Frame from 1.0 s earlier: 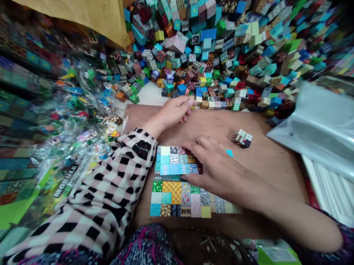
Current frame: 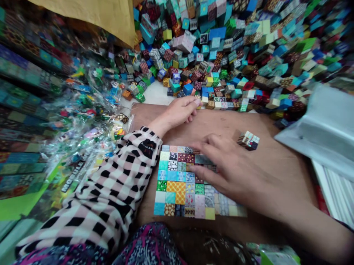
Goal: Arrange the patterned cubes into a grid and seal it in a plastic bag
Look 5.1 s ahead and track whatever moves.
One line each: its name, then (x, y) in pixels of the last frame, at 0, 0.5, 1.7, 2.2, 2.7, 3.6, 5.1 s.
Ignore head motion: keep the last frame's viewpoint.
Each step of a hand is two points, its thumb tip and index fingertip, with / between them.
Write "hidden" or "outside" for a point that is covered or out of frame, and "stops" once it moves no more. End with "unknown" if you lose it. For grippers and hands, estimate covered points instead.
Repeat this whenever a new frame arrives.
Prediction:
left hand: (198, 101)/(202, 108) (198, 101)/(201, 108) (196, 130)/(196, 127) (187, 173)/(181, 150) (185, 171)/(182, 150) (186, 155)/(185, 142) (204, 113)/(201, 116)
right hand: (194, 164)/(189, 153) (179, 238)/(168, 171) (216, 227)/(213, 177) (185, 217)/(191, 168) (187, 222)/(190, 169) (239, 117)/(231, 110) (226, 118)/(223, 118)

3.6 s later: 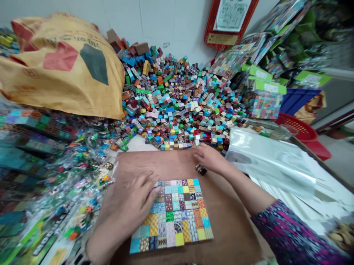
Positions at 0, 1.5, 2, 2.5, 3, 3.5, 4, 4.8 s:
strip of pale patterned cubes: hidden (180, 153) (178, 160) (162, 175) (153, 185) stops
left hand: (157, 189)/(159, 179) (172, 155)/(172, 157) (173, 162)/(174, 163) unknown

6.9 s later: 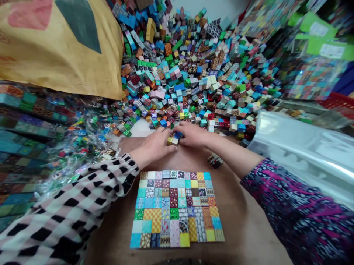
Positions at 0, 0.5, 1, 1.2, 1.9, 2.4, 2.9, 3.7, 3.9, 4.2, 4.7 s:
strip of yellow, white and blue cubes: (173, 141) (173, 141) (175, 145) (175, 145) (176, 146) (176, 145) (176, 146) (175, 145) (175, 145) (173, 145) (173, 148)
small dark blue cube cluster: (179, 136) (180, 136) (185, 141) (185, 141) (186, 142) (185, 142) (185, 144) (186, 146) (184, 146) (185, 146) (187, 149)
left hand: (176, 147)/(172, 135) (175, 146)/(174, 133) (176, 152)/(177, 139) (176, 151)/(175, 142) (176, 152)/(176, 142) (177, 152)/(177, 143) (177, 153)/(178, 141) (176, 152)/(177, 142) (175, 152)/(177, 142) (174, 152)/(175, 142) (175, 154)/(173, 147)
right hand: (181, 140)/(174, 134) (182, 142)/(176, 135) (186, 156)/(177, 137) (184, 153)/(176, 139) (185, 154)/(179, 141) (183, 157)/(179, 141) (183, 156)/(176, 140) (187, 155)/(177, 142) (185, 155)/(178, 145) (185, 155)/(183, 145) (186, 154)/(177, 145)

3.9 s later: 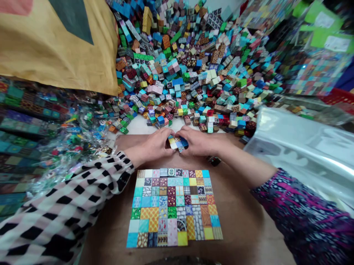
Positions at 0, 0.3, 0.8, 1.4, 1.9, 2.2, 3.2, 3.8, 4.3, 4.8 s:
small black and white cube cluster: (215, 160) (215, 160) (215, 160) (215, 160) (215, 160) (215, 160) (215, 160) (215, 160) (215, 160) (224, 173)
strip of yellow, white and blue cubes: (173, 143) (171, 142) (171, 146) (170, 146) (171, 146) (173, 145) (171, 145) (169, 145) (166, 146) (166, 148)
small dark blue cube cluster: (183, 144) (183, 144) (185, 146) (184, 145) (184, 147) (184, 148) (215, 141) (225, 166) (222, 167) (232, 184)
left hand: (172, 149)/(175, 139) (172, 149)/(173, 139) (173, 152)/(171, 144) (173, 150)/(179, 141) (174, 149)/(179, 141) (172, 148)/(180, 141) (173, 147)/(172, 145) (174, 150)/(176, 139) (172, 151)/(171, 139) (158, 150)/(158, 139)
right hand: (183, 153)/(176, 143) (183, 152)/(181, 142) (185, 152)/(175, 143) (180, 148)/(179, 142) (183, 154)/(177, 143) (185, 155)/(177, 142) (213, 148)/(210, 138) (219, 168)/(224, 162) (218, 177)/(209, 150) (235, 195)/(218, 161)

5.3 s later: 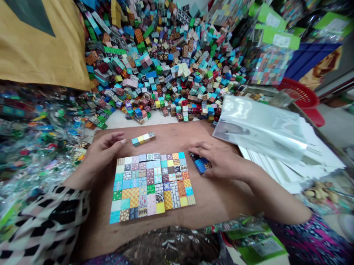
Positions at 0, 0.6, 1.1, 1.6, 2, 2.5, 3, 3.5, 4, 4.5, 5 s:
small black and white cube cluster: (196, 156) (202, 158) (206, 161) (211, 172) (213, 180) (208, 188) (186, 199) stops
small dark blue cube cluster: (203, 166) (204, 169) (204, 171) (204, 177) (204, 182) (195, 187) (174, 198) stops
left hand: (127, 141)/(126, 134) (122, 140)/(123, 136) (120, 140)/(123, 137) (121, 140)/(123, 138) (121, 140)/(124, 140) (121, 141)/(124, 141) (121, 141)/(124, 141) (122, 142)/(125, 141) (116, 174)/(111, 157) (130, 188)/(118, 166) (129, 189)/(116, 169)
right hand: (204, 172)/(187, 151) (200, 178)/(197, 152) (213, 182)/(196, 155) (209, 183)/(202, 171) (209, 189)/(201, 173) (201, 196)/(196, 182) (180, 208)/(176, 190) (204, 196)/(200, 170) (202, 183)/(203, 160) (184, 187)/(191, 161) (173, 211)/(168, 184)

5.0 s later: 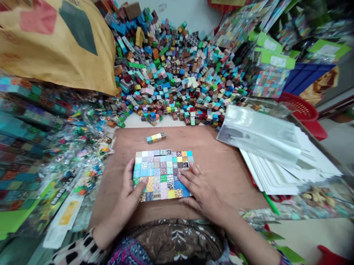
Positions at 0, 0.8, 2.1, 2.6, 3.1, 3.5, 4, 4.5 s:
strip of yellow, white and blue cubes: (156, 137) (156, 137) (188, 168) (188, 170) (187, 175) stops
left hand: (145, 176)/(134, 159) (157, 197)/(157, 167) (160, 197)/(157, 168) (159, 197)/(156, 167) (178, 204)/(178, 171) (175, 196)/(179, 172) (177, 191)/(179, 162) (185, 127)/(189, 121)
right hand: (181, 199)/(178, 175) (160, 168)/(158, 150) (191, 168)/(190, 169) (190, 176)/(183, 168) (191, 206)/(186, 171) (188, 198)/(185, 174) (194, 171)/(190, 151) (206, 122)/(202, 116)

